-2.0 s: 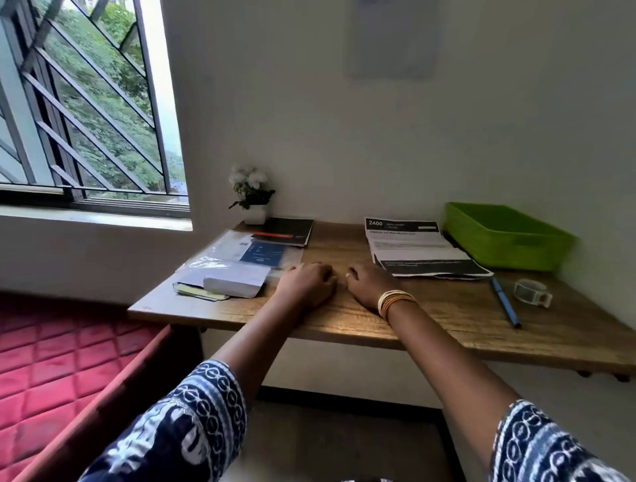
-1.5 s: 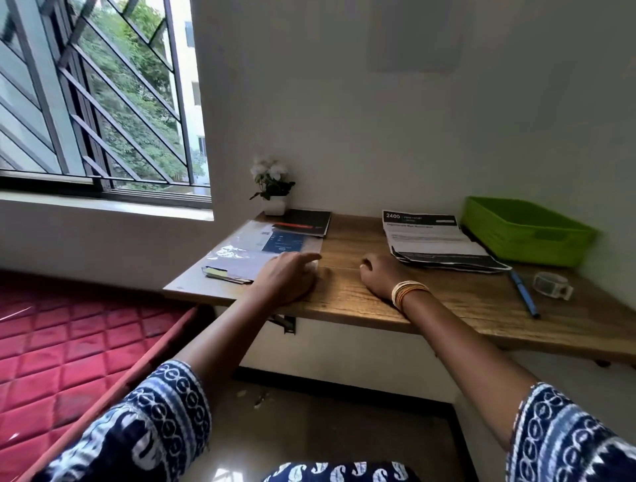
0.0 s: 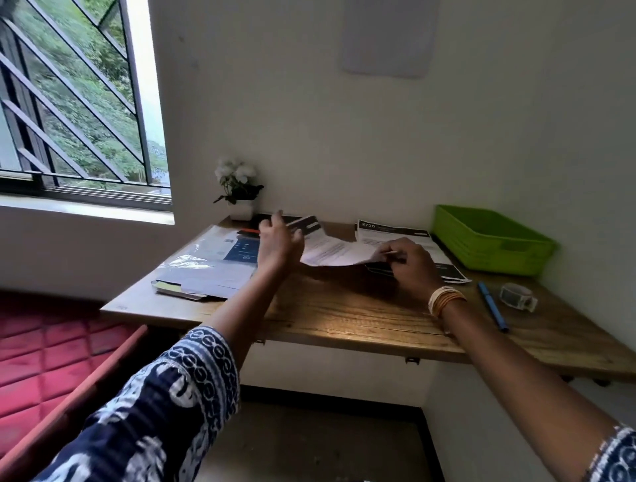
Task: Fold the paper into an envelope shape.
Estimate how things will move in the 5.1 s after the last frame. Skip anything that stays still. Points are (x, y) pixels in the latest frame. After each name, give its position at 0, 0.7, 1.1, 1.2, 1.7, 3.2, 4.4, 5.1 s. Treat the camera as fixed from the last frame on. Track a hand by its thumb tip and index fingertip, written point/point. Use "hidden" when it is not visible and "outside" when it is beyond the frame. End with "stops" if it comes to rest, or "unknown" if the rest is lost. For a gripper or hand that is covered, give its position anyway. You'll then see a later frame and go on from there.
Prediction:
printed paper sheet: (338, 252) (343, 266) (352, 260) (344, 263) (343, 268) (356, 261) (345, 261) (356, 254)
left hand: (299, 232)/(280, 214) (290, 259)/(299, 253) (290, 260)/(298, 254) (289, 260)/(298, 254) (290, 237)/(292, 226) (332, 250)/(320, 253) (327, 257)/(318, 244) (347, 255)/(349, 253)
right hand: (394, 261)/(377, 253) (387, 259)/(372, 258) (318, 266)/(320, 263) (339, 265)/(345, 258) (366, 259)/(370, 250) (351, 264)/(344, 258) (352, 263)/(353, 258) (364, 243)/(363, 254)

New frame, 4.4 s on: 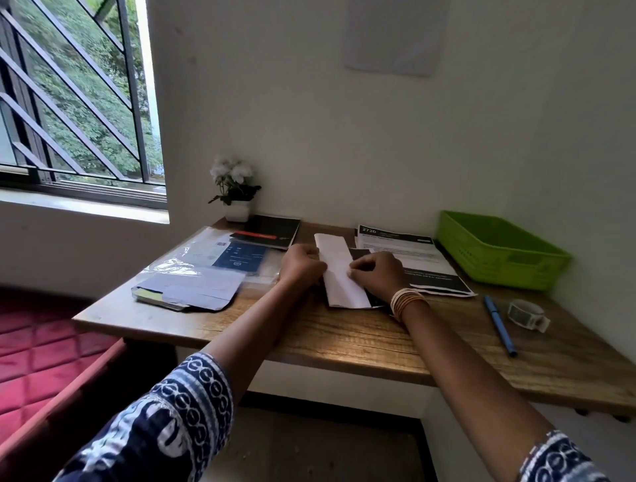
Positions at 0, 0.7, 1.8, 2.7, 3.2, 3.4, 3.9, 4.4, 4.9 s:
printed paper sheet: (342, 270) (354, 263) (338, 267) (355, 281) (354, 274) stops
white envelope: (193, 287) (193, 287) (193, 287) (193, 287) (193, 287) (193, 287) (193, 287) (182, 285) (192, 268)
left hand: (323, 265)/(314, 250) (344, 264)/(347, 261) (328, 276)/(331, 261) (330, 282)/(327, 262) (297, 277)/(303, 257) (258, 288)/(257, 264) (178, 270)/(184, 261) (184, 256)/(186, 250) (185, 261)/(185, 251)
right hand: (349, 272)/(351, 266) (363, 251)/(361, 262) (334, 282)/(338, 286) (375, 296)/(393, 279) (363, 283)/(355, 274) (330, 279)/(332, 267) (201, 314)/(214, 291) (193, 306)/(217, 297) (212, 280)/(214, 276)

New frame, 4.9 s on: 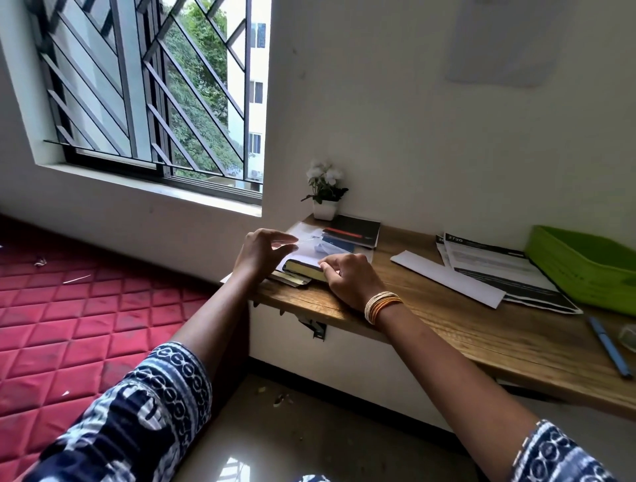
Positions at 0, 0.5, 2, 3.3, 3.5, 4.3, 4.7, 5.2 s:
printed paper sheet: (445, 277) (445, 277) (445, 277) (445, 277) (445, 277) (429, 266) (443, 277) (444, 280)
white envelope: (308, 253) (301, 264) (355, 206) (351, 230) (339, 241) stops
left hand: (296, 248)/(296, 240) (295, 248)/(295, 240) (323, 228)/(318, 231) (323, 238)/(320, 220) (316, 227)/(321, 229) (371, 283)/(361, 267) (368, 272)/(365, 267) (369, 269)/(366, 262)
right hand: (322, 266)/(321, 263) (309, 284)/(315, 274) (393, 176)/(396, 170) (383, 242)/(381, 240) (366, 268)/(363, 258) (423, 272)/(435, 256) (420, 275)/(453, 271) (414, 264)/(441, 254)

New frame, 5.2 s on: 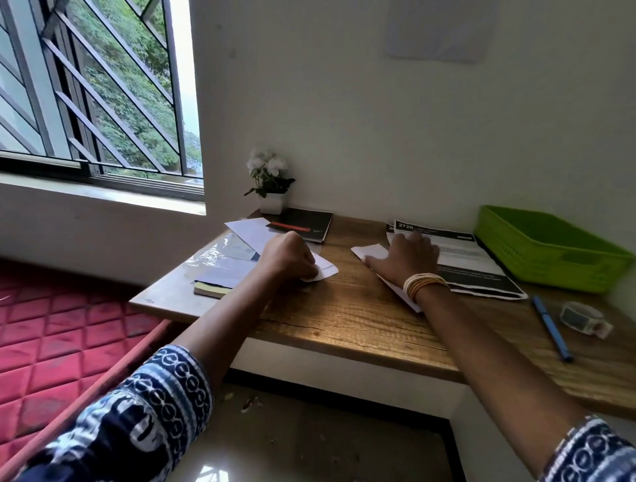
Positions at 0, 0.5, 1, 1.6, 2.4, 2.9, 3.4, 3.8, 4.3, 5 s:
printed paper sheet: (386, 276) (412, 274) stops
white envelope: (276, 244) (280, 240) (289, 244) (287, 241) (286, 241) (288, 239) (278, 235) (276, 234) (268, 237) (308, 195)
left hand: (314, 266)/(311, 259) (306, 260)/(312, 253) (322, 262)/(316, 241) (319, 260)/(316, 242) (316, 252)/(314, 240) (325, 262)/(317, 245) (311, 247)/(310, 253) (314, 242)/(311, 249) (319, 252)/(324, 249) (289, 231)/(299, 227)
right hand: (362, 257)/(389, 244) (324, 256)/(334, 257) (328, 254)/(325, 250) (330, 255)/(312, 253) (327, 250)/(323, 249) (335, 261)/(332, 255) (333, 238)/(325, 247) (324, 248)/(319, 250) (333, 248)/(317, 244) (349, 224)/(340, 210)

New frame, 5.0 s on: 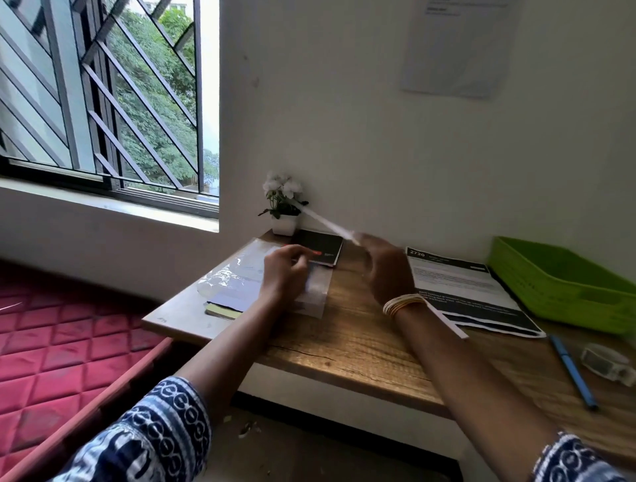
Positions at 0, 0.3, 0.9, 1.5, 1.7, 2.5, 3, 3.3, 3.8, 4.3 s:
printed paper sheet: (440, 316) (440, 316) (440, 316) (440, 316) (401, 304) (416, 298) (392, 320) (390, 314) (383, 313) (374, 308)
white envelope: (323, 221) (304, 254) (307, 257) (319, 257) (322, 258) (335, 257) (330, 247) (328, 246) (327, 250) (322, 254)
left hand: (302, 255)/(312, 251) (313, 263)/(318, 258) (332, 280)/(325, 266) (317, 268)/(316, 271) (317, 268)/(316, 271) (318, 268)/(334, 260) (320, 279)/(338, 261) (325, 280)/(348, 256) (332, 279)/(354, 260) (328, 273)/(343, 260)
right hand: (362, 251)/(354, 237) (338, 270)/(340, 268) (348, 279)/(346, 278) (345, 288)/(334, 287) (390, 280)/(407, 277) (400, 284)/(404, 277) (376, 309)/(363, 284) (378, 300)/(369, 274) (371, 296)/(366, 284) (370, 300)/(364, 291)

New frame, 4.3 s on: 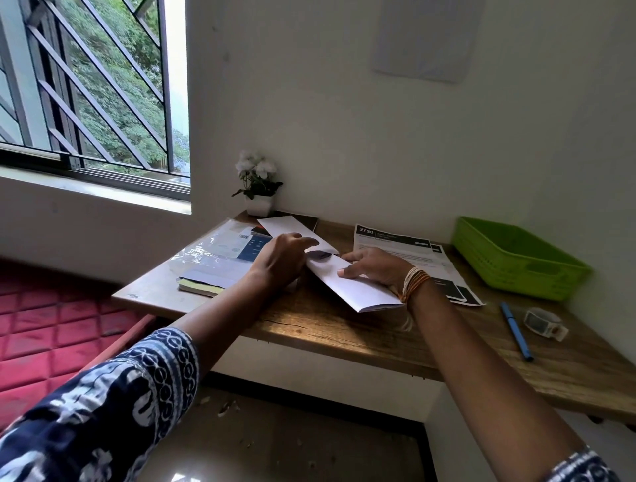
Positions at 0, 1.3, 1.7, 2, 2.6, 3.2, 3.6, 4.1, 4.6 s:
printed paper sheet: (340, 276) (328, 263) (326, 259) hidden hidden hidden hidden hidden hidden
white envelope: (295, 233) (304, 237) (310, 236) (310, 239) (313, 242) (315, 244) stops
left hand: (301, 250)/(315, 238) (309, 254)/(317, 229) (313, 256)/(323, 234) (314, 256)/(325, 235) (309, 251)/(316, 230) (322, 271)/(319, 268) (316, 266)/(324, 261) (311, 269)/(318, 263) (310, 270)/(319, 263)
right hand: (340, 274)/(335, 267) (334, 260)/(336, 255) (336, 260)/(340, 254) (333, 263)/(338, 251) (349, 278)/(332, 253) (343, 272)/(341, 271) (340, 270)/(338, 261) (341, 275)/(332, 269) (326, 263)/(342, 257)

